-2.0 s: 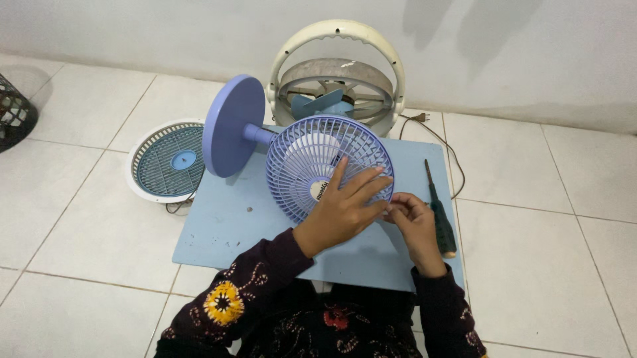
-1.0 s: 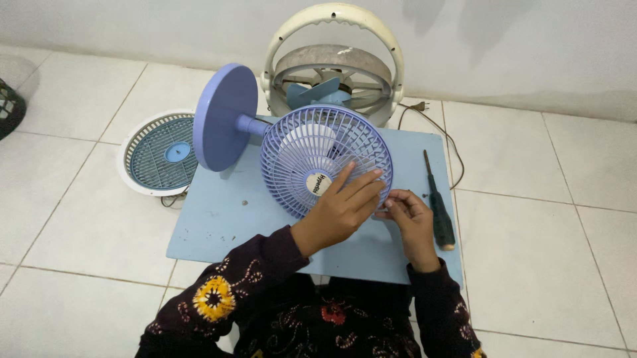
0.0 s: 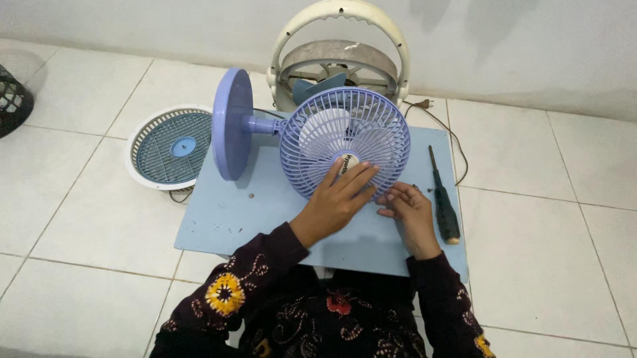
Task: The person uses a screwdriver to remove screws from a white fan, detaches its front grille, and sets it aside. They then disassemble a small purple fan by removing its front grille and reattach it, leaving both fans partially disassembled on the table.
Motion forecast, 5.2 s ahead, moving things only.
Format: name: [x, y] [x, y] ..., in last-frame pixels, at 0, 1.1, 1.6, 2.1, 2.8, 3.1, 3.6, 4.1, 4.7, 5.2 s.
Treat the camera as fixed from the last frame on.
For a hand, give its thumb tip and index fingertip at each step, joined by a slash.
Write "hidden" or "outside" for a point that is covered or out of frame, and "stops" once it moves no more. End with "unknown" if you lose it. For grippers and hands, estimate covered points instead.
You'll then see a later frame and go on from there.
small purple desk fan: [307, 137] [295, 145] [297, 147] [295, 146] [294, 142] [297, 142] [297, 144] [298, 143] stops
purple front fan grille: [345, 147] [331, 160] [333, 158] [334, 157] [329, 154] [339, 153] [340, 155] [340, 154] [344, 154] [346, 153]
left hand: [364, 200]/[373, 189] [288, 122]/[289, 111] [305, 111]/[307, 104] [307, 106]/[309, 101] [276, 166]/[275, 150] [278, 165]/[277, 155] [277, 165]/[276, 157] [278, 169]/[275, 158] [298, 200]/[293, 187] [300, 199]/[293, 188]
right hand: [392, 196]/[390, 185] [336, 139]/[339, 129] [315, 122]/[323, 114] [318, 120]/[322, 109] [310, 130]/[314, 120] [287, 171]/[289, 166] [288, 171]/[292, 166] [294, 175]/[288, 164] [318, 216]/[310, 208] [314, 209]/[311, 199]

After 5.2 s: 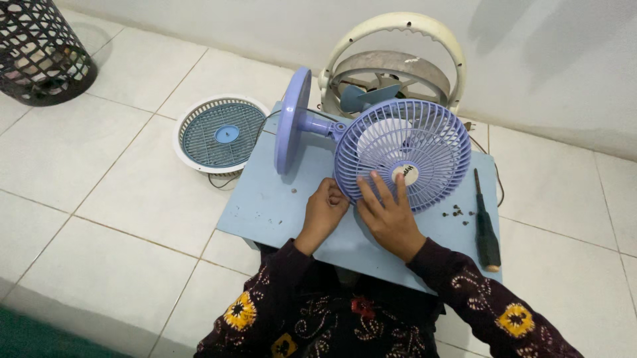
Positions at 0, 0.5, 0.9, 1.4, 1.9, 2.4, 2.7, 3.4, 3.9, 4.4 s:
purple front fan grille: [402, 160] [415, 168] [409, 169] [408, 177] [412, 157] [280, 130] [156, 125] [172, 205] [168, 202] [161, 203]
left hand: [347, 199]/[341, 187] [346, 195]/[337, 179] [339, 186]/[334, 169] [359, 180]/[346, 153] [301, 156]/[304, 124] [203, 151]/[190, 130] [99, 176]/[86, 170] [158, 232]/[147, 237] [158, 220]/[135, 231] [213, 159]/[201, 144]
right hand: [365, 210]/[362, 200] [373, 217]/[370, 206] [390, 218]/[387, 207] [453, 202]/[467, 182] [456, 183]/[508, 154] [358, 151]/[374, 129] [338, 136]/[346, 110] [317, 143]/[317, 117] [319, 144]/[319, 120] [329, 156]/[333, 131]

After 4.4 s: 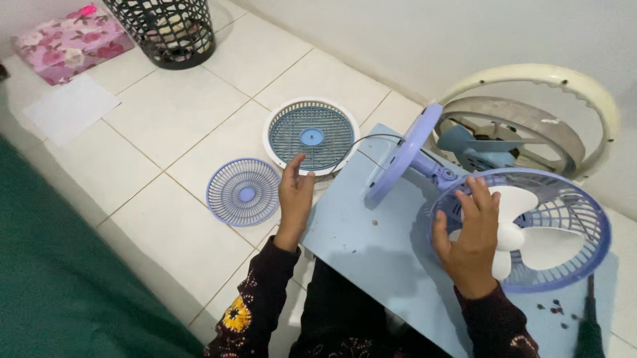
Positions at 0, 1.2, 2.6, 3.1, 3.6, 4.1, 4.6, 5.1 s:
small purple desk fan: [483, 212] [480, 189] [471, 162] [458, 155] [439, 158] [445, 152] [458, 136] [448, 138]
left hand: [311, 173]/[303, 155] [394, 157]/[385, 140] [392, 186]/[362, 152] [415, 137]/[396, 101] [422, 123]/[388, 85] [508, 231]/[474, 161] [426, 188]/[416, 120] [388, 176]/[388, 124]
right hand: [443, 213]/[459, 191] [568, 254]/[568, 235] [579, 96]/[581, 72] [543, 196]/[541, 173] [528, 121]/[505, 112] [531, 118]/[515, 110] [515, 137]/[531, 129] [525, 165]/[527, 151]

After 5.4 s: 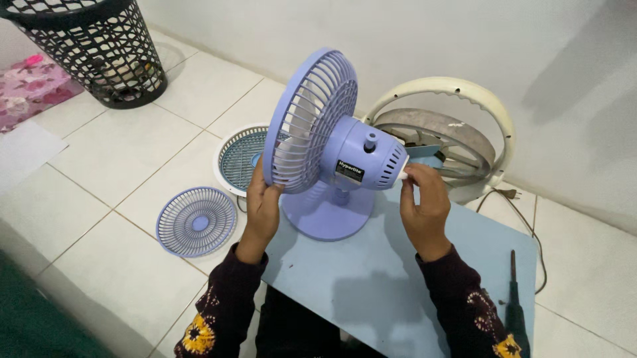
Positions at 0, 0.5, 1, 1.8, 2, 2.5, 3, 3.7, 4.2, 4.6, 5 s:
small purple desk fan: [333, 151] [338, 146] [337, 142] [343, 143] [348, 145] [349, 155] [347, 151] [338, 147] [352, 140] [349, 138] [344, 136]
left hand: [277, 184]/[275, 146] [281, 191]/[257, 144] [304, 193]/[287, 149] [306, 195]/[319, 171] [312, 194]/[323, 171] [318, 209]/[323, 199] [295, 198]/[297, 191] [283, 164]/[276, 148] [300, 161]/[285, 141] [302, 158]/[285, 135] [305, 162]/[299, 137]
right hand: [405, 178]/[409, 168] [405, 165]/[413, 146] [379, 146]/[383, 120] [385, 146]/[396, 127] [396, 149]/[399, 141] [398, 175]/[412, 154] [315, 218]/[366, 180] [364, 191]/[390, 141] [413, 160]/[409, 111] [409, 170]/[439, 138] [367, 181]/[376, 159]

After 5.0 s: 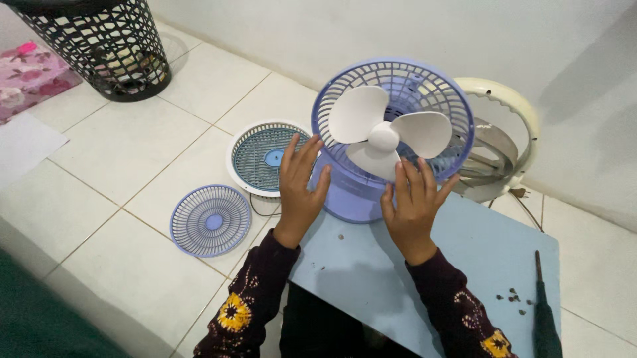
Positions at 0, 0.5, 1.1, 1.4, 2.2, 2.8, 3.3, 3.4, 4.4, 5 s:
purple front fan grille: [211, 221] [211, 221] [209, 219] [207, 209] [199, 166] [294, 182] [356, 183] [360, 187] [376, 151] [385, 172]
left hand: [328, 167]/[322, 142] [235, 208]/[224, 198] [241, 234]/[236, 233] [218, 216]/[213, 215] [121, 195]/[132, 188] [208, 172]/[226, 167] [271, 166]/[284, 165] [274, 167]/[287, 164] [305, 164]/[300, 141] [325, 177]/[306, 142]
right hand: [389, 186]/[398, 164] [333, 212]/[329, 199] [307, 220]/[301, 205] [308, 218]/[301, 202] [314, 217]/[310, 201] [362, 218]/[378, 184] [403, 219]/[426, 182] [405, 217]/[422, 186] [422, 193]/[435, 175] [419, 216]/[447, 188]

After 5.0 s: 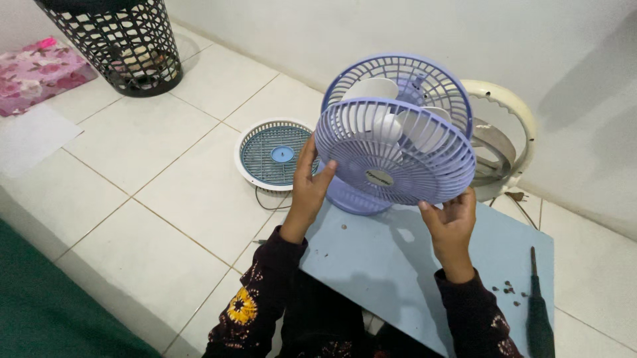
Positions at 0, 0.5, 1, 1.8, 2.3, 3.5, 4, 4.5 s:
purple front fan grille: [392, 155] [436, 145] [422, 129] [432, 119] [432, 133] [448, 173] [427, 142] [391, 147]
left hand: [335, 160]/[317, 129] [339, 158]/[317, 130] [363, 175]/[365, 169] [359, 172]/[365, 168] [365, 193]/[367, 174] [384, 201]/[393, 187] [349, 186]/[357, 181] [356, 181]/[358, 180]
right hand: [422, 200]/[449, 174] [458, 192]/[489, 166] [449, 173]/[470, 152] [459, 182]/[473, 163] [469, 196]/[458, 173] [486, 195]/[463, 182] [483, 153]/[510, 122] [406, 162]/[439, 118]

